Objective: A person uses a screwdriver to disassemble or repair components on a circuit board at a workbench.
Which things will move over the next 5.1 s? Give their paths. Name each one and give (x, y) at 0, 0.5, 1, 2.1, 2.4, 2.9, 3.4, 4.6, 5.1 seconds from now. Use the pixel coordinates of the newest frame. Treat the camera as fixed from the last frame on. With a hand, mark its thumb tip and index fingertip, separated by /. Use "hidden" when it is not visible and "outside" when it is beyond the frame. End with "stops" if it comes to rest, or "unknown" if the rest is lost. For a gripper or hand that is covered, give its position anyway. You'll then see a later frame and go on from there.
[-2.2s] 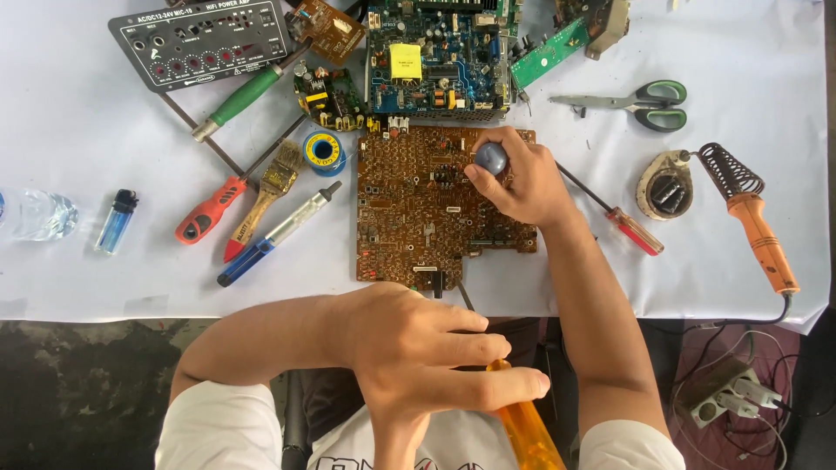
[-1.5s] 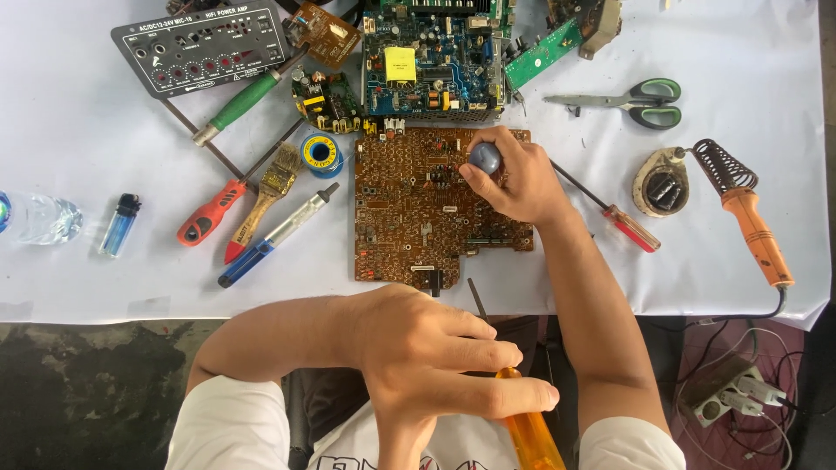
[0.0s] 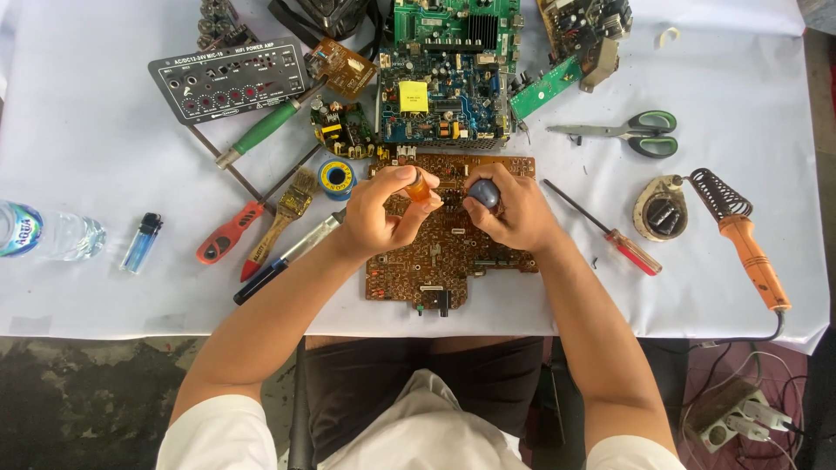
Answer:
left hand: (429, 200)/(417, 164) (440, 207)/(437, 171) (436, 188)/(435, 150) (446, 198)/(422, 156) (449, 204)/(423, 158) (440, 196)/(425, 156) (432, 191)/(416, 155) (438, 198)/(425, 156) (441, 200)/(429, 161)
right hand: (471, 201)/(467, 179) (469, 205)/(464, 184) (465, 213)/(458, 183) (477, 207)/(472, 184) (481, 209)/(476, 185) (484, 201)/(483, 177) (468, 197)/(479, 173) (469, 199)/(473, 172) (480, 195)/(483, 173)

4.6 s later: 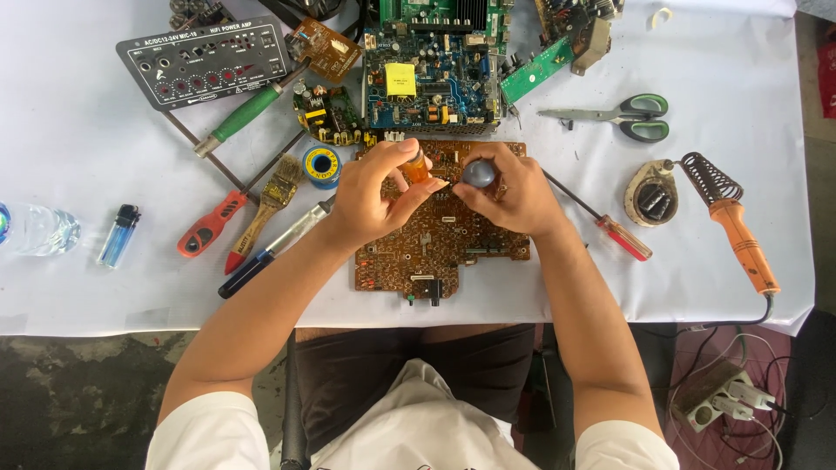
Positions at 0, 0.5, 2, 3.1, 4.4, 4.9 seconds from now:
translucent orange-handled screwdriver: (415, 170) (416, 171) (415, 174) (413, 173) (397, 165) (382, 165)
screwdriver with blue-gray rounded handle: (479, 174) (487, 173) (484, 174) (476, 177) (510, 157) (513, 156)
left hand: (428, 185)/(414, 142) (431, 187)/(418, 146) (429, 187)/(416, 151) (423, 188)/(423, 154) (421, 176)/(397, 140) (404, 178)/(365, 133)
right hand: (460, 186)/(464, 158) (471, 182)/(474, 160) (462, 185)/(468, 162) (455, 189)/(450, 155) (495, 153)/(495, 137) (493, 156)/(494, 142)

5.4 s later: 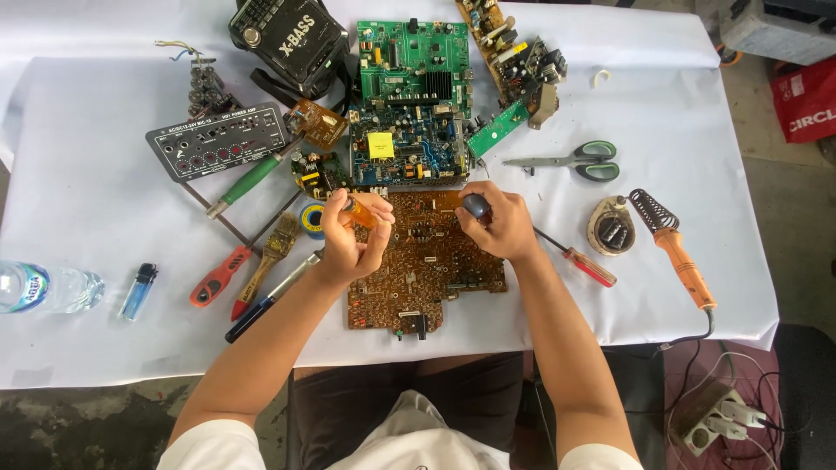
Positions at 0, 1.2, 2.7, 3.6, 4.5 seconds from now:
left hand: (384, 224)/(344, 188) (381, 217)/(369, 190) (383, 214)/(375, 189) (387, 215)/(368, 191) (376, 220)/(361, 194)
right hand: (465, 209)/(461, 194) (452, 209)/(440, 206) (460, 203)/(463, 214) (453, 217)/(452, 217) (453, 212)/(457, 206)

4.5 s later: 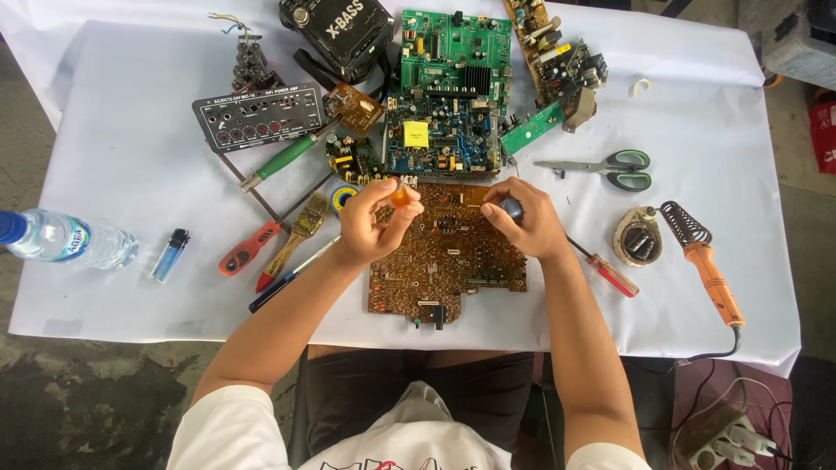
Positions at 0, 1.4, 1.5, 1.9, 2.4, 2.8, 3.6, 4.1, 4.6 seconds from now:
translucent orange-handled screwdriver: (398, 197) (401, 214) (402, 208) (400, 223) (403, 220) stops
left hand: (408, 206)/(398, 178) (407, 224)/(416, 196) (411, 217)/(413, 190) (420, 218)/(413, 203) (419, 216)/(420, 205) (419, 214)/(419, 203) (407, 228)/(419, 211) (412, 217)/(421, 198) (417, 220)/(424, 202)
right hand: (483, 206)/(487, 201) (500, 204)/(481, 205) (499, 205)/(478, 202) (490, 203)/(477, 204) (490, 209)/(485, 202) (486, 216)/(495, 208) (485, 215)/(493, 207) (488, 201)/(495, 194) (511, 191)/(508, 191)

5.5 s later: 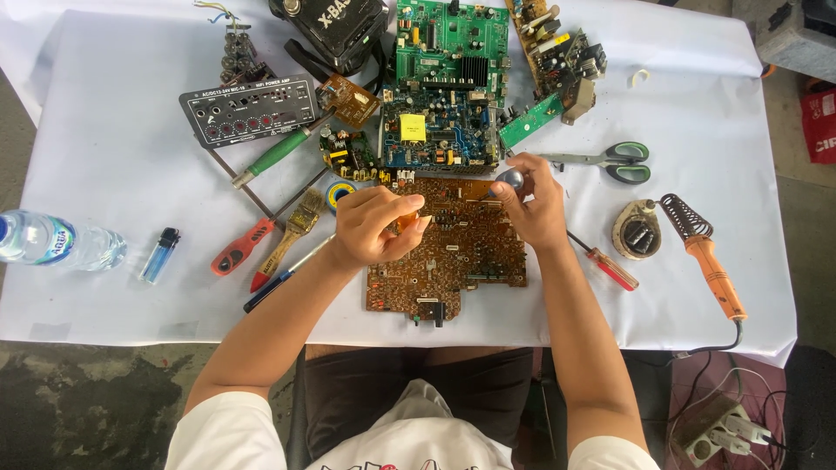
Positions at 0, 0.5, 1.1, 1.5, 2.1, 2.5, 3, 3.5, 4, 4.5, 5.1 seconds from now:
translucent orange-handled screwdriver: (408, 218) (407, 218) (408, 220) (408, 208) (385, 199) (399, 190) (400, 189) (403, 183) (384, 182) (397, 199) (382, 199)
screwdriver with blue-gray rounded handle: (509, 181) (502, 176) (497, 181) (497, 178) (494, 179) (486, 172) (481, 173) (478, 176) (462, 203) (461, 208) (457, 202)
left hand: (421, 219)/(427, 200) (423, 217)/(424, 197) (424, 217)/(427, 197) (407, 217)/(424, 193) (404, 209)/(377, 174) (417, 204)/(401, 177) (419, 200)/(402, 174) (413, 190)/(404, 166) (401, 178)/(378, 151) (417, 197)/(420, 181) (406, 197)/(410, 192)
right hand: (499, 182)/(512, 164) (501, 180)/(504, 154) (488, 191)/(505, 169) (490, 192)/(490, 158) (480, 191)/(497, 162) (472, 184)/(491, 158) (465, 184)/(482, 158) (467, 186)/(489, 157) (447, 203)/(455, 190) (444, 210)/(451, 190) (441, 209)/(448, 190)

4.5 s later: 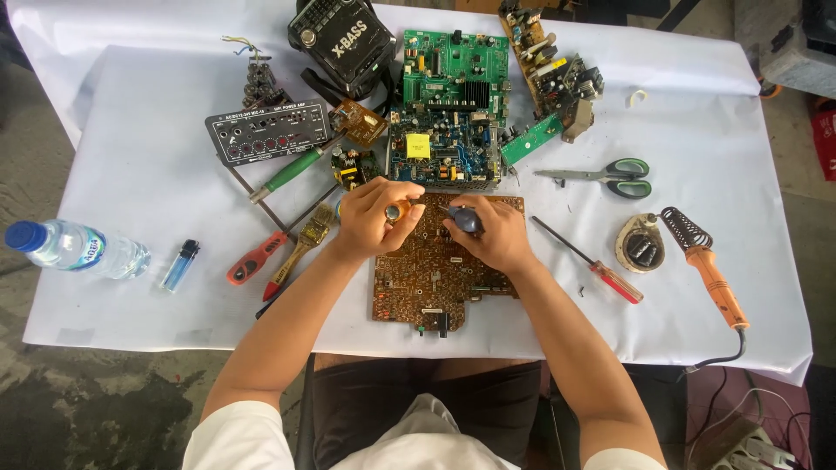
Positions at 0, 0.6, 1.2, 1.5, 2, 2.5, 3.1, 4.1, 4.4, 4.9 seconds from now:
translucent orange-handled screwdriver: (401, 209) (388, 209) (380, 206) (373, 201) (377, 204) (379, 209) (387, 211) (388, 212) (381, 211) (382, 214)
screwdriver with blue-gray rounded handle: (464, 219) (459, 214) (457, 198) (455, 205) (458, 205) (461, 202) (468, 203) (469, 202) (464, 204) (458, 207)
left hand: (420, 207)/(422, 192) (410, 207)/(414, 203) (401, 204)/(404, 203) (389, 201)/(396, 196) (395, 205)/(397, 198) (393, 210)/(397, 195) (402, 212)/(406, 191) (400, 212)/(409, 190) stops
right hand: (448, 222)/(454, 202) (445, 220)/(451, 202) (443, 206)/(443, 190) (441, 211)/(442, 191) (444, 210)/(445, 194) (448, 210)/(451, 193) (455, 205)/(455, 193) (458, 205)/(459, 193) (454, 207)/(454, 195) (449, 214)/(448, 197)

